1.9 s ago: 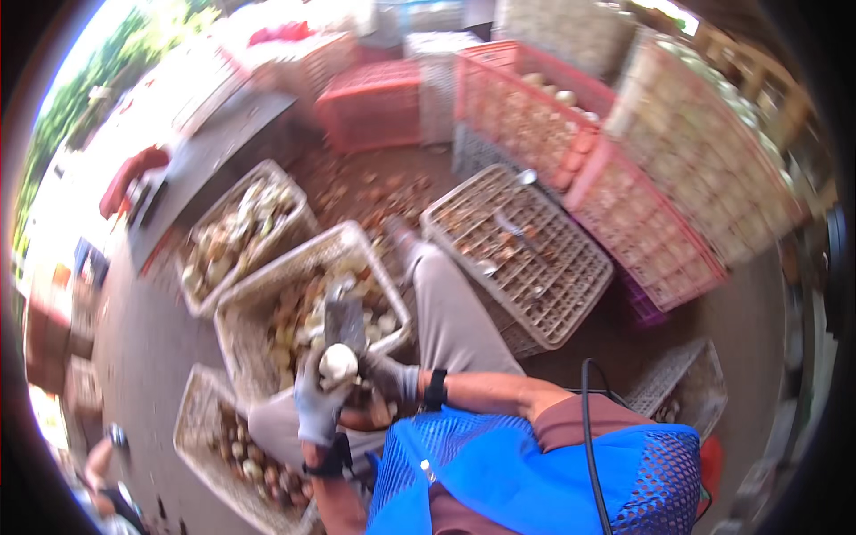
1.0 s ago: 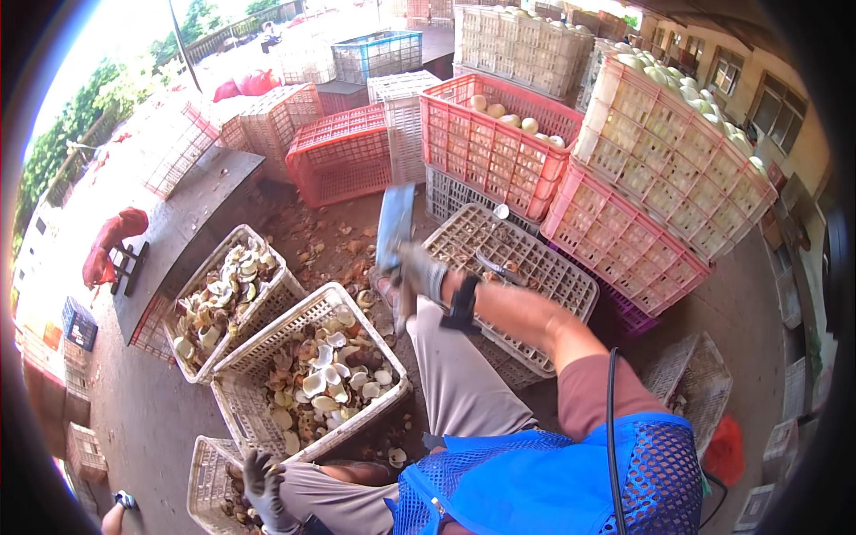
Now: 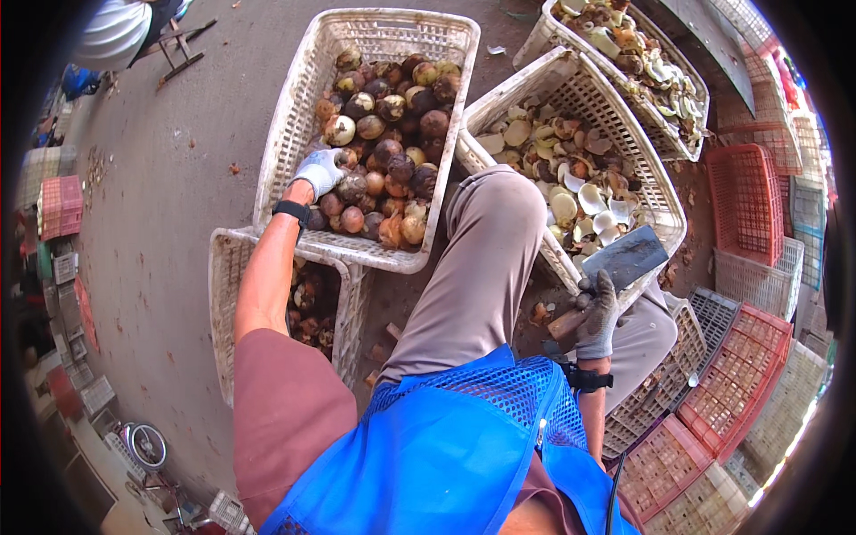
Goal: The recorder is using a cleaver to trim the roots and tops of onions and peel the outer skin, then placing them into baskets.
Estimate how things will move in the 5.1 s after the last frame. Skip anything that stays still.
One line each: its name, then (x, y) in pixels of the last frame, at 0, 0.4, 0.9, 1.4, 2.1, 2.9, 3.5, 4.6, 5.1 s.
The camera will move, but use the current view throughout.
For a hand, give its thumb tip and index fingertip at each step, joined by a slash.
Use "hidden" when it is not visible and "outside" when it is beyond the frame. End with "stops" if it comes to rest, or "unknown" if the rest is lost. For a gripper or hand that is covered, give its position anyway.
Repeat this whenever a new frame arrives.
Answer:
cleaver with wooden handle: (623, 261) (617, 255) (616, 256) (624, 258) (612, 249) (535, 310) (577, 307) (648, 263) (649, 314)
onion: hidden (315, 155) (315, 155) (315, 155) (314, 150) (601, 247) (633, 287) (632, 280) (645, 304)
loose orange onion skin: (391, 231) (392, 185) (396, 116) hidden hidden hidden hidden hidden hidden
left hand: (347, 169)/(344, 156) (395, 237)/(395, 219) (392, 123)/(394, 114) (458, 126)/(453, 101) (330, 155)/(322, 143) (584, 271)/(598, 198) (617, 295)/(631, 246) (609, 303)/(633, 239) (632, 316)/(641, 260)
right hand: (605, 272)/(593, 280) (598, 270)/(587, 277) (596, 270)/(588, 276) (600, 271)/(595, 276) (587, 269)/(579, 275) (587, 318)/(610, 291) (616, 327)/(635, 311) (618, 290)/(602, 289) (626, 317)/(658, 301)

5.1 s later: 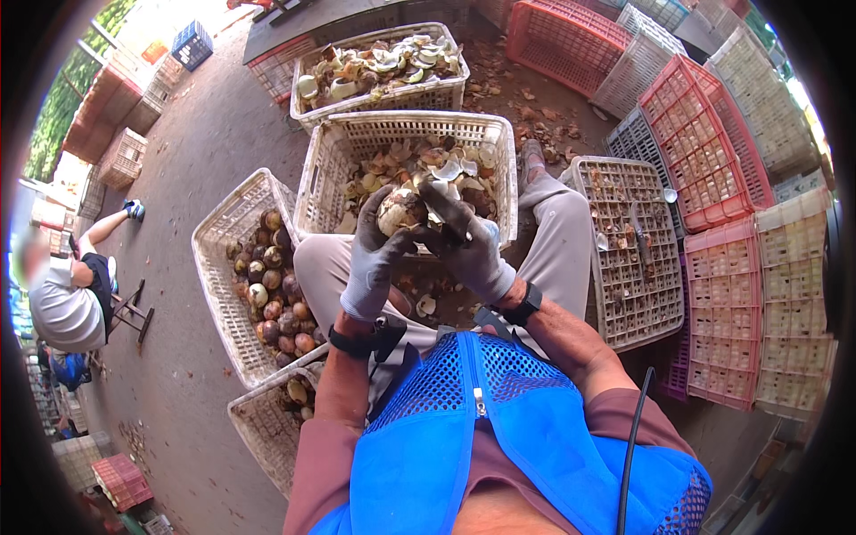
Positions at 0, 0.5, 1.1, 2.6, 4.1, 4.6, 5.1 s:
cleaver with wooden handle: (441, 211) (392, 255) (449, 193) (441, 245) (434, 264) (451, 251) (469, 203)
onion: (401, 214) (401, 215) (379, 210) (398, 223) (419, 223) (411, 229) (402, 239)
left hand: (407, 229)/(396, 194) (389, 241)/(399, 224) (367, 222)/(381, 201) (388, 238)/(387, 208) (416, 242)/(407, 212) (408, 245)/(404, 209) (374, 220)/(403, 213)
right hand: (424, 233)/(436, 198) (443, 248)/(436, 226) (428, 247)/(429, 215) (432, 248)/(431, 236) (436, 250)/(457, 207) (447, 252)/(461, 205) (466, 220)/(464, 190)

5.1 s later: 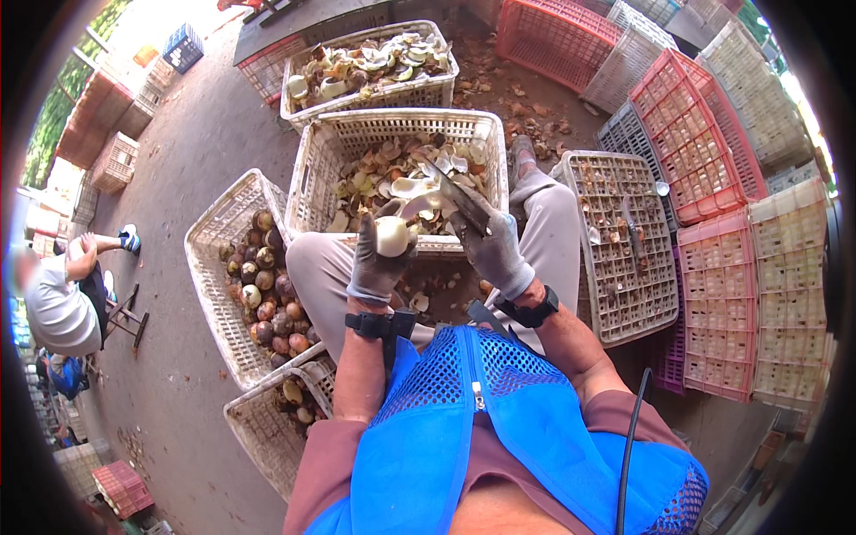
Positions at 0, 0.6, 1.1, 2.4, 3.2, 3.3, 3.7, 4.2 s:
cleaver with wooden handle: (457, 198) (445, 237) (424, 242) (459, 162) (456, 192) (431, 233) (419, 220) (471, 196)
onion: (391, 235) (413, 233) (406, 219) (395, 237) (408, 230) (401, 229) (400, 229) (414, 228)
left hand: (363, 218)/(392, 210) (389, 203)/(423, 205) (389, 212)/(415, 194) (355, 217)/(400, 201) (377, 213)/(411, 207) (375, 215)/(406, 209) (391, 226)/(398, 206) (398, 217)/(399, 202)
right hand: (454, 215)/(452, 185) (437, 245)/(434, 205) (430, 248)/(432, 204) (446, 204)/(445, 206) (446, 229)/(450, 210) (445, 240)/(449, 206) (441, 240)/(438, 207) (466, 212)/(448, 218)

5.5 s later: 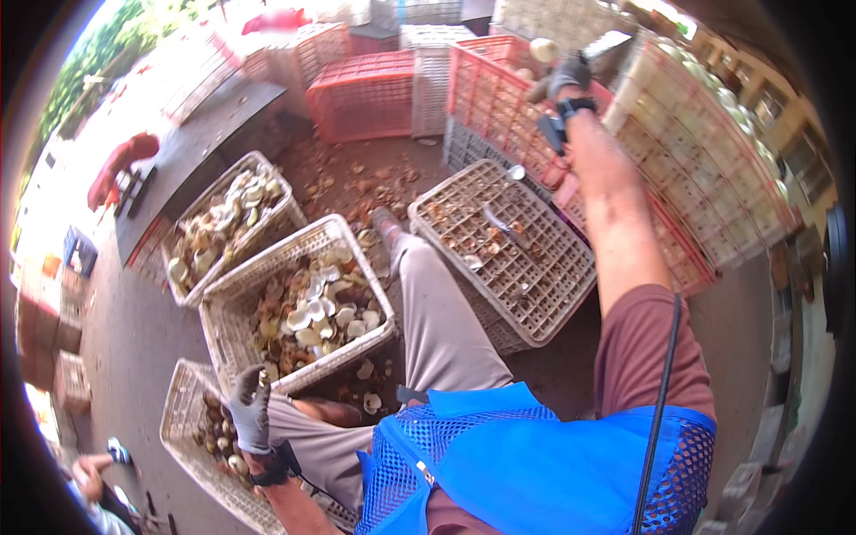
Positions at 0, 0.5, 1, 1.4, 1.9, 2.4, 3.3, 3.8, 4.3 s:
cleaver with wooden handle: (602, 51) (362, 263) (322, 317) (319, 327) (312, 332) (320, 331) (271, 436) (294, 350) (297, 318)
onion: hidden hidden (280, 430) (280, 430) (280, 430) (281, 424) (245, 385) (275, 361) (300, 352)
left hand: (267, 386)/(259, 368) (221, 478)/(221, 470) (258, 477)/(255, 478) (270, 440)/(257, 431) (292, 457)/(284, 456) (284, 427)/(279, 418) (267, 394)/(235, 374) (297, 365)/(269, 350) (314, 371)/(268, 342)
right hand: (566, 49)/(559, 67) (364, 286)/(365, 290) (337, 337)/(346, 347) (335, 346)/(342, 353) (327, 351)/(333, 356) (334, 355)/(342, 352) (291, 404)/(264, 392) (331, 336)/(312, 326) (311, 333)/(314, 352)

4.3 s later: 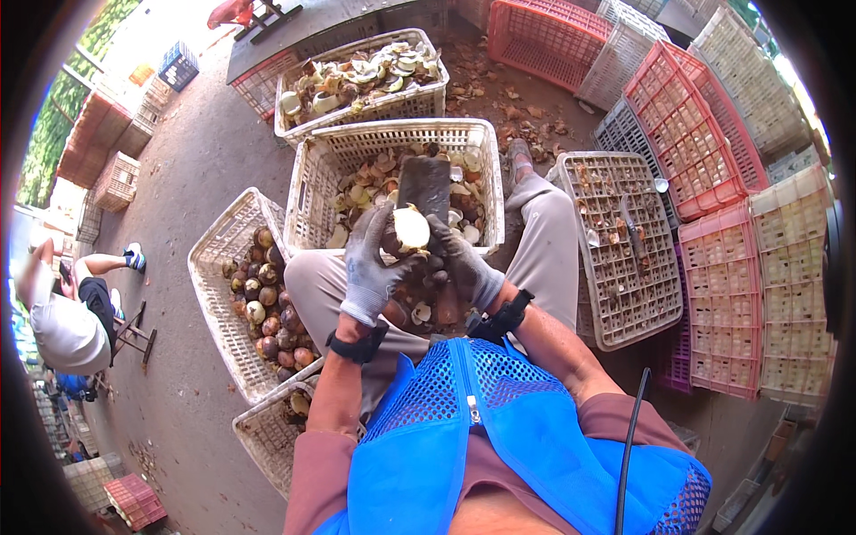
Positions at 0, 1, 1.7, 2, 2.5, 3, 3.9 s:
cleaver with wooden handle: (424, 194) (385, 266) (417, 220) (398, 253) (434, 219) (407, 268) (434, 216)
onion: (409, 229) (379, 234) (375, 228) (385, 235) (390, 250) (397, 241) (395, 249)
left hand: (410, 256)/(381, 202) (393, 275)/(376, 228) (360, 243)/(372, 221) (389, 264)/(372, 218) (384, 256)/(392, 224) (401, 270)/(398, 244) (392, 256)/(392, 225)
right hand: (430, 216)/(421, 237) (444, 256)/(434, 233) (424, 250)/(422, 226) (433, 265)/(422, 240) (447, 264)/(441, 254) (436, 277)/(428, 239) (435, 245)/(430, 226)

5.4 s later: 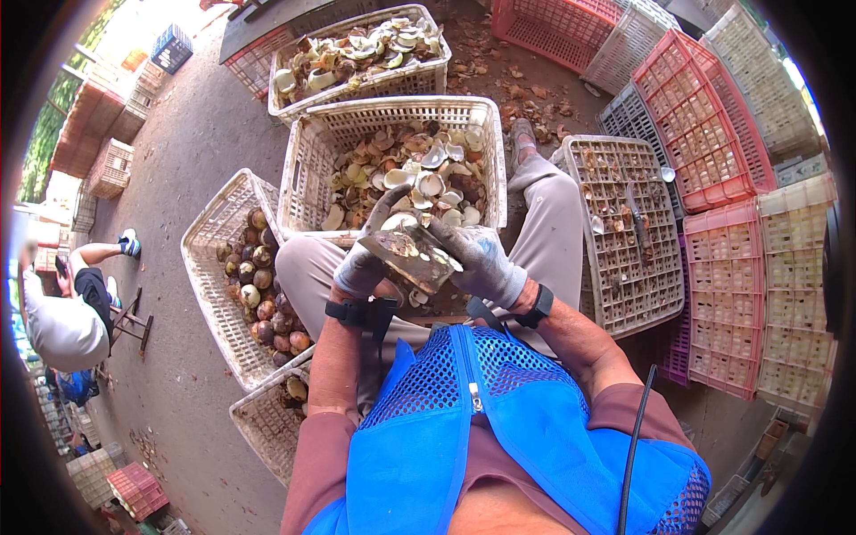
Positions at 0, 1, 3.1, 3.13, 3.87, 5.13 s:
cleaver with wooden handle: (412, 258) (451, 246) (505, 131) (488, 153) (399, 158) (312, 203)
left hand: (375, 238)/(407, 186) (404, 222)/(387, 188) (224, 292)/(223, 286) (227, 297)/(226, 292) (295, 265)/(281, 252) (298, 246)/(288, 202)
right hand: (438, 259)/(430, 211) (427, 248)/(442, 204) (489, 164)/(494, 167) (477, 172)/(482, 171) (401, 187)/(409, 187) (372, 215)/(348, 188)

